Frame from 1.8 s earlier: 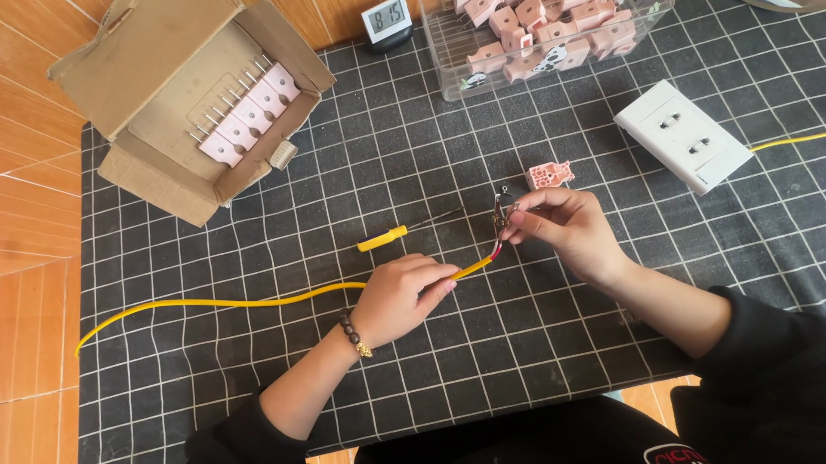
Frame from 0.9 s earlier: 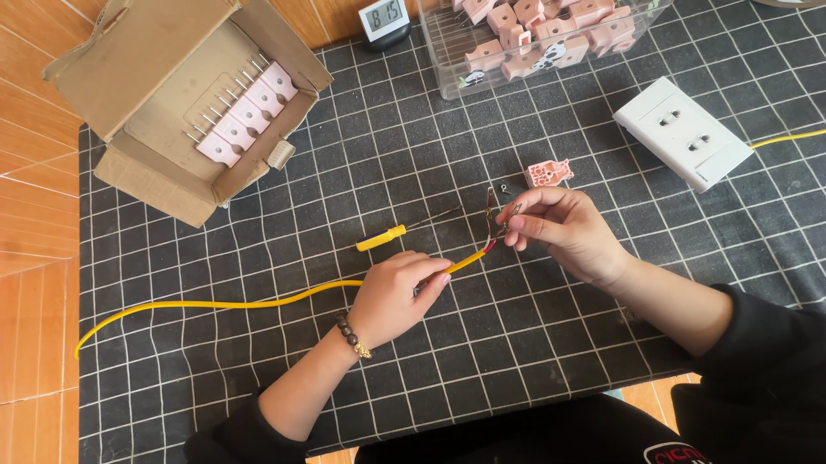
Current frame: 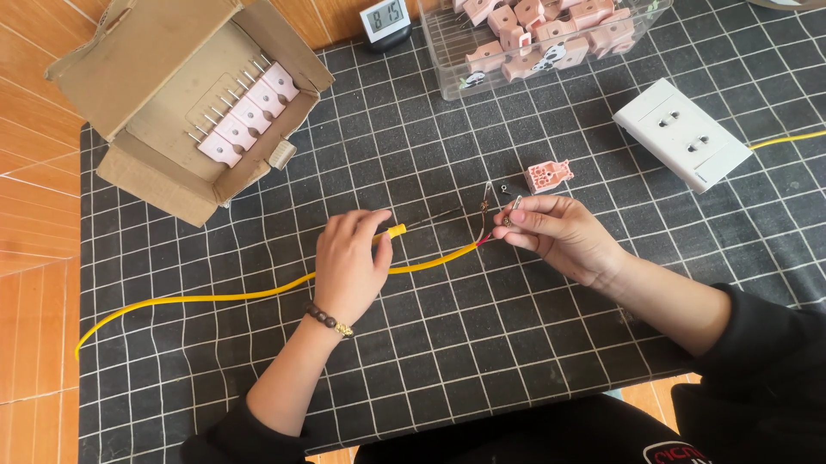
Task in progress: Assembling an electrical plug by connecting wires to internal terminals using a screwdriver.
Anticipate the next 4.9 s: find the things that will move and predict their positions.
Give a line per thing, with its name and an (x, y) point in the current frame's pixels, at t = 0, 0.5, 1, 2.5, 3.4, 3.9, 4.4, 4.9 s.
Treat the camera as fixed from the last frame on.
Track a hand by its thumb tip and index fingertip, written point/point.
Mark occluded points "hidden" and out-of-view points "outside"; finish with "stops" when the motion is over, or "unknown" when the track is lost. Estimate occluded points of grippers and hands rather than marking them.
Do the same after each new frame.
yellow-handled screwdriver: (399, 229) (396, 215) (408, 242) (419, 247) (426, 251) (421, 244) (396, 228) (378, 230)
left hand: (384, 238)/(388, 215) (377, 223)/(389, 209) (403, 250)/(406, 235) (416, 255)/(424, 240) (423, 261)/(432, 244) (414, 247)/(426, 234) (391, 233)/(393, 219) (439, 268)/(446, 259)
right hand: (514, 213)/(505, 207) (515, 210)/(505, 205) (511, 214)/(504, 209) (500, 231)/(499, 224) (500, 231)/(501, 226) (498, 230)/(495, 225) (502, 228)/(496, 221) (503, 235)/(497, 221)

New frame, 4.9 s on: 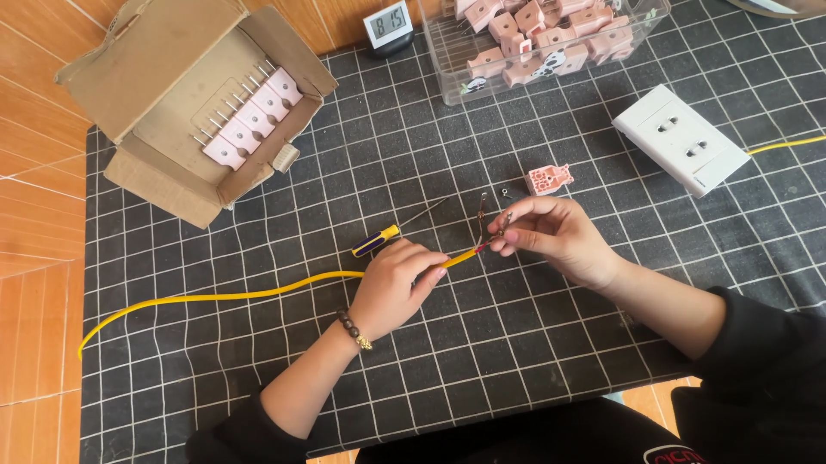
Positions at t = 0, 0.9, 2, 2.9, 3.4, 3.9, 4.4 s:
yellow cable with metal prongs: (284, 289) (282, 292) (282, 294) (282, 303) stops
pink plug base half: (550, 178) (550, 178) hidden (513, 227) (507, 234) (502, 233) (499, 235)
left hand: (440, 270)/(448, 261) (437, 263)/(439, 255) (430, 251)/(424, 243) (440, 267)/(454, 259) (444, 273)/(457, 259) (440, 275)/(465, 255) (441, 279)/(471, 260)
right hand: (504, 237)/(498, 224) (492, 262)/(478, 254) (533, 204)/(530, 163) (497, 240)/(483, 221) (495, 242)/(478, 232) (495, 249)/(477, 222) (493, 256)/(474, 220)

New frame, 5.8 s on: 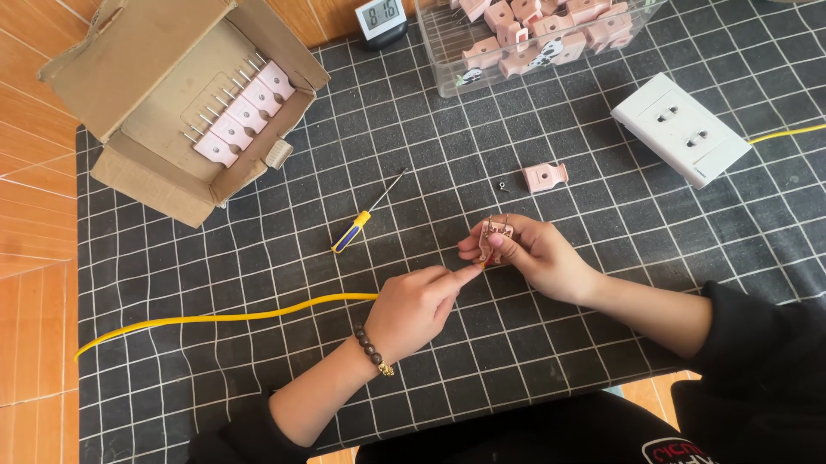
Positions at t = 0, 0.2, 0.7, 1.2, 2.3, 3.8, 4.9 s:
yellow cable with metal prongs: (284, 311) (284, 309) (284, 315) (283, 307) (283, 316) (247, 322) (287, 306)
pink plug base half: (496, 238) (496, 241) (494, 254) (503, 230) (490, 250) (488, 262) (496, 235)
pink plug cover half: (545, 177) (545, 177) (545, 177) (545, 177) (545, 177) (459, 213) (435, 231)
left hand: (452, 290)/(479, 269) (461, 283)/(478, 269) (461, 281)/(490, 249) (462, 287)/(485, 263) (461, 253)/(469, 236) (441, 227)/(455, 201) (441, 252)/(448, 220)
right hand: (489, 237)/(469, 232) (485, 240)/(468, 237) (485, 258)/(468, 247) (495, 223)/(474, 224) (478, 249)/(465, 245) (475, 268)/(463, 273) (492, 227)/(470, 229)

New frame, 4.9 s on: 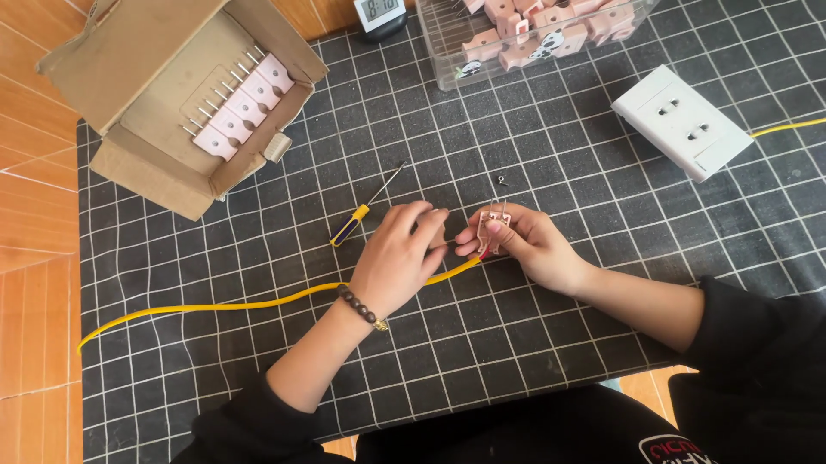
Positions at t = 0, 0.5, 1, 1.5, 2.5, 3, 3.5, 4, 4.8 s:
pink plug base half: (493, 229) (492, 231) (503, 215) (498, 226) (493, 253) (493, 245) (497, 246) (475, 242) (472, 245)
pink plug cover half: (432, 226) (446, 227) (426, 220) (426, 220) (483, 253) (482, 245) (489, 246) (465, 242) (463, 247)
left hand: (439, 247)/(446, 215) (455, 244)/(452, 215) (453, 270)/(474, 254) (455, 282)/(475, 265) (479, 274)/(489, 248) (479, 265)/(494, 242) (487, 271)/(495, 249) (462, 242)/(459, 231) (461, 238)/(463, 228)
right hand: (488, 222)/(467, 223) (486, 225)/(467, 223) (503, 204)/(480, 203) (494, 216)/(473, 214) (481, 239)/(465, 226) (481, 270)/(460, 229) (470, 264)/(458, 235) (479, 257)/(475, 227) (510, 195)/(508, 190)

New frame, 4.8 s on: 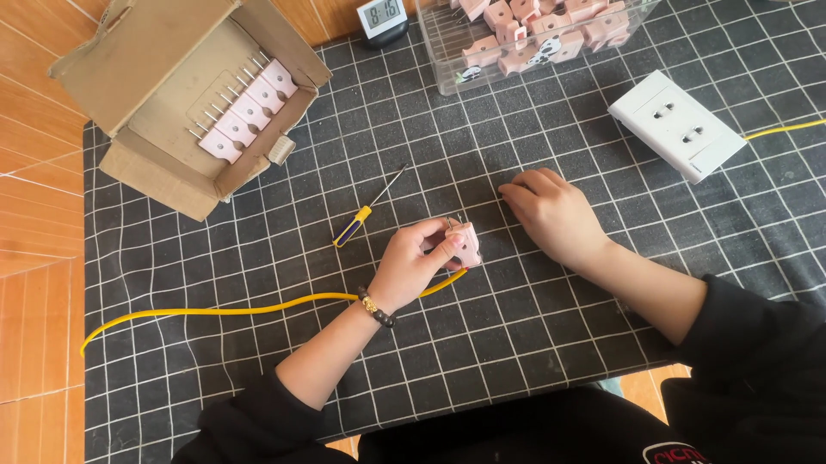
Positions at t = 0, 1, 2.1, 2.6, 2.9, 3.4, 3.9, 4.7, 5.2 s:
right hand: (510, 196)/(508, 192) (509, 204)/(506, 200) (511, 203)/(513, 198) (477, 247)/(475, 245) (472, 246)/(473, 243) (472, 244)/(474, 242) (473, 247)/(473, 243) (471, 253)/(472, 214) (472, 248)/(469, 219)

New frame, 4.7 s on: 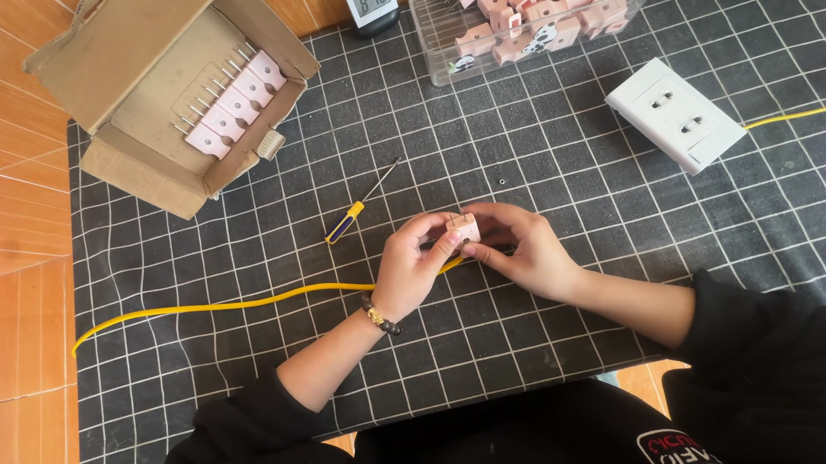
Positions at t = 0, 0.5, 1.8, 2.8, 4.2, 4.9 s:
yellow cable with metal prongs: (281, 296) (283, 297) (284, 302) (285, 314) (282, 307) (279, 307)
pink plug base half: hidden hidden (480, 242) (486, 261) hidden (467, 240)
pink plug cover half: (463, 232) (463, 235) (469, 245) (473, 263) (466, 241) (457, 242)
small dark screw: hidden hidden (469, 251) (470, 268) (467, 248) hidden
left hand: (457, 231)/(456, 219) (457, 233)/(458, 222) (466, 235)/(468, 224) (467, 250)/(484, 243) (466, 248)/(463, 223) (456, 233)/(451, 219)
right hand: (466, 250)/(466, 210) (466, 245)/(463, 215) (457, 274)/(462, 267) (467, 294)/(452, 283) (463, 258)/(449, 246) (485, 210)/(476, 192)

